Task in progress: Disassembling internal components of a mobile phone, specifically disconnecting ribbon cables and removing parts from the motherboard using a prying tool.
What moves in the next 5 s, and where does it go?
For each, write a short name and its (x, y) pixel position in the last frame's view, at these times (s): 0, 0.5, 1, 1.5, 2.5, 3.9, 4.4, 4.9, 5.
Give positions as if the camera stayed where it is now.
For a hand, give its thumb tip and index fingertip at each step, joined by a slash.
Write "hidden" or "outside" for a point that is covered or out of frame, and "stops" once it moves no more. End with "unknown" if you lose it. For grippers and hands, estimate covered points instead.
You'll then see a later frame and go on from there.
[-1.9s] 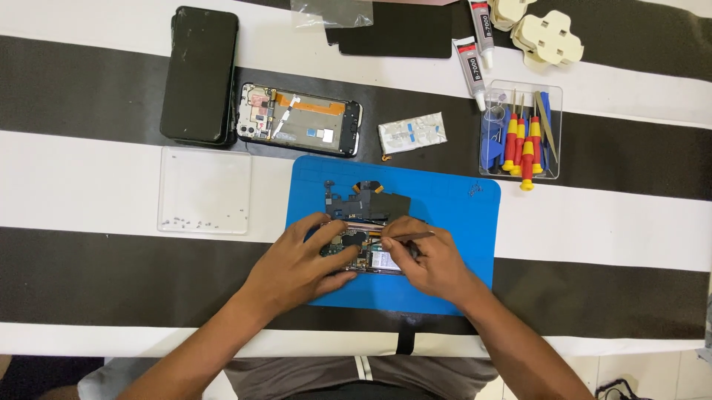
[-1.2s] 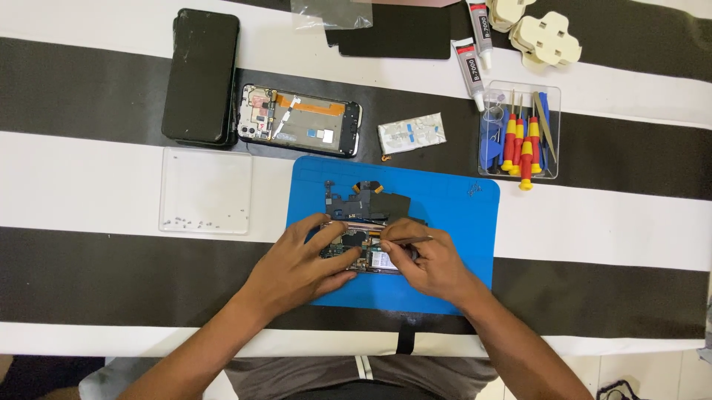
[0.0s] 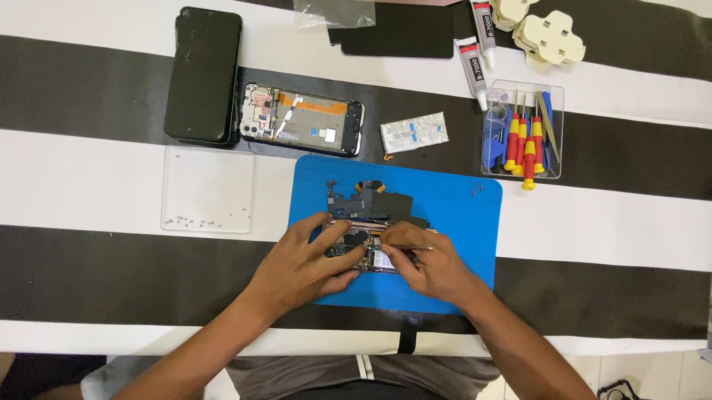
metal tweezers: (405, 247) (400, 257) (402, 253) (405, 247) (403, 253) (395, 238) (397, 234) (398, 229) (406, 230)
green ribbon cable: hidden hidden hidden hidden hidden (386, 245) (384, 281) (387, 295) (387, 295)
right hand: (385, 239)/(379, 246) (381, 248)/(376, 253) (384, 245)/(377, 249) (383, 240)/(375, 247) (382, 245)/(375, 248) (390, 245)/(380, 241) (398, 265)/(383, 264) (406, 226)/(400, 226) (414, 225)/(408, 226)

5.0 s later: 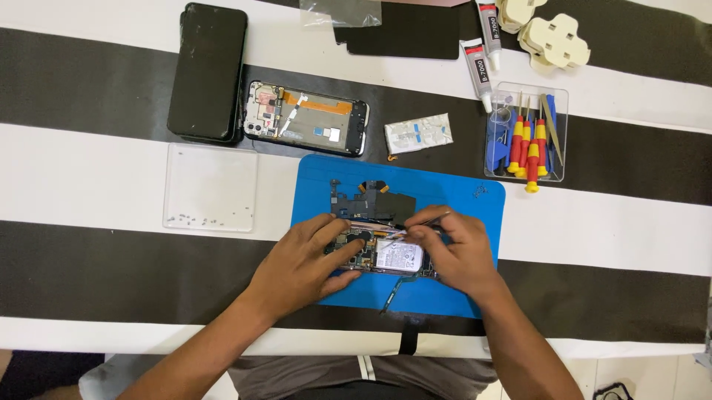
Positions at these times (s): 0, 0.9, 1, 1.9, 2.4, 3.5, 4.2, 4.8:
metal tweezers: (409, 231) (408, 259) (404, 262) (390, 272) (388, 270) (383, 262) (384, 265) (454, 230)
right hand: (417, 226)/(411, 227) (391, 259)/(389, 251) (390, 262)/(391, 255) (386, 273)/(391, 280) (384, 275)/(393, 283) (387, 275)/(394, 283) (385, 273)/(390, 281) (442, 248)/(457, 240)

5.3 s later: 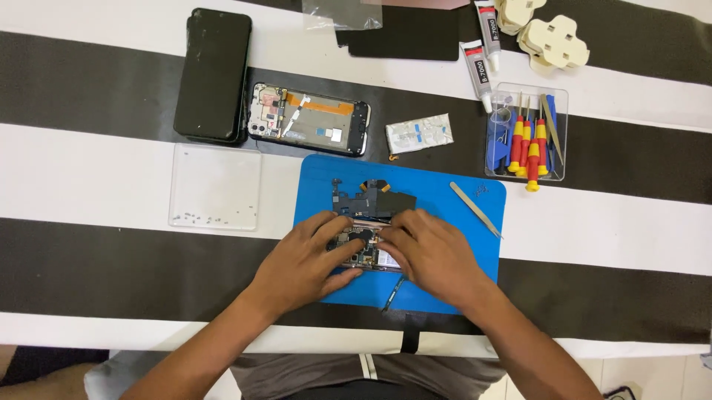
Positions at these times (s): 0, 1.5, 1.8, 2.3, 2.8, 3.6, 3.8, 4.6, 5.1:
right hand: (384, 246)/(382, 235) (379, 235)/(376, 231) (380, 235)/(377, 232) (379, 243)/(375, 238) (384, 240)/(378, 234) (378, 242)/(373, 237) (378, 242)/(372, 240) (379, 274)/(375, 246) (388, 264)/(377, 246)

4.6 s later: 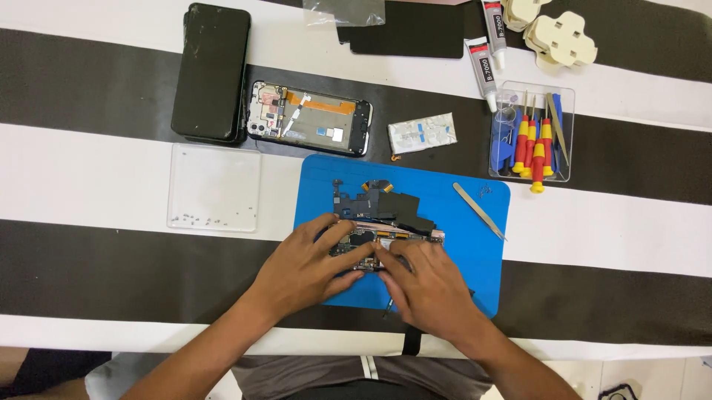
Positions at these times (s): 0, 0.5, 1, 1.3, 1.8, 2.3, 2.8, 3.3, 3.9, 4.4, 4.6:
green ribbon cable: (389, 304) (389, 304) (389, 304) (389, 304) (389, 304) (403, 311) (417, 317) (406, 271) (405, 270) (389, 264) (383, 258)
left hand: (361, 272)/(368, 246) (361, 273)/(371, 247) (361, 270)/(373, 245) (360, 270)/(367, 245) (360, 270)/(366, 244) (362, 275)/(362, 245) (400, 292)/(416, 275) (376, 262)/(380, 255) (365, 255)/(369, 252) (377, 254)/(378, 266) (362, 251)/(364, 246)
right hand: (381, 276)/(377, 247) (390, 266)/(379, 247) (390, 266)/(375, 246) (388, 266)/(375, 247) (386, 264)/(373, 247) (399, 307)/(393, 303) (419, 327)/(419, 343) (446, 268)/(425, 263) (440, 264)/(430, 274) (396, 273)/(389, 261) (396, 269)/(389, 259)

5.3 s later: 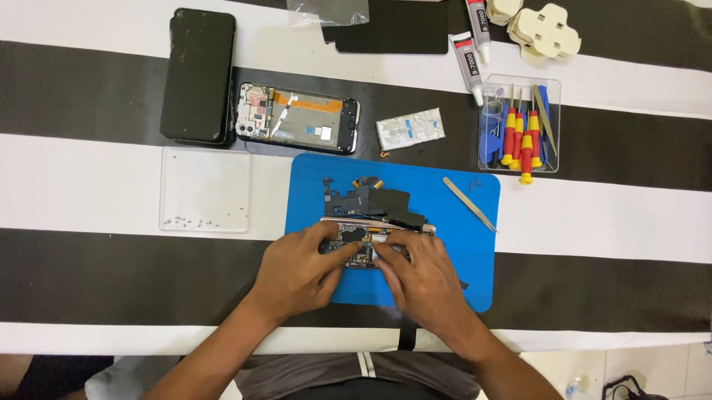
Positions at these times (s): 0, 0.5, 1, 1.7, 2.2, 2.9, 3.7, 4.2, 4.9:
green ribbon cable: (370, 247) (379, 254) (383, 254) (385, 254) (390, 233) (388, 248) (380, 248) (390, 255) (391, 255)
left hand: (338, 257)/(355, 243) (344, 258)/(359, 243) (353, 257)/(356, 239) (352, 251)/(352, 238) (341, 240)/(346, 235) (344, 245)/(349, 230) (345, 254)/(362, 240) stops
right hand: (377, 262)/(377, 243) (417, 284)/(387, 256) (402, 268)/(396, 252) (406, 266)/(400, 249) (436, 239)/(423, 230) (404, 265)/(400, 256) (397, 269)/(395, 253) (421, 265)/(425, 250) (428, 272)/(419, 254)

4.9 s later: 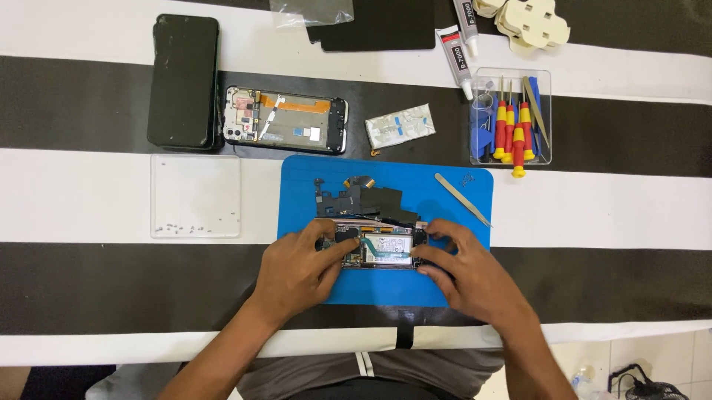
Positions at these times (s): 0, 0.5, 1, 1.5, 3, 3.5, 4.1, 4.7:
metal tweezers: (463, 200) (463, 200) (463, 200) (463, 200) (459, 195) (455, 200) (403, 241) (386, 274)
left hand: (338, 254)/(353, 243) (338, 253)/(354, 247) (338, 255)/(353, 247) (336, 252)/(352, 245) (337, 249)/(344, 238) (336, 247)/(344, 235) (336, 248)/(345, 234) (339, 248)/(344, 228)
right hand: (423, 270)/(414, 252) (418, 273)/(411, 260) (424, 273)/(415, 259) (425, 272)/(414, 263) (451, 201)/(450, 191) (455, 205)/(456, 190) (397, 246)/(402, 234) (379, 289)/(393, 284)

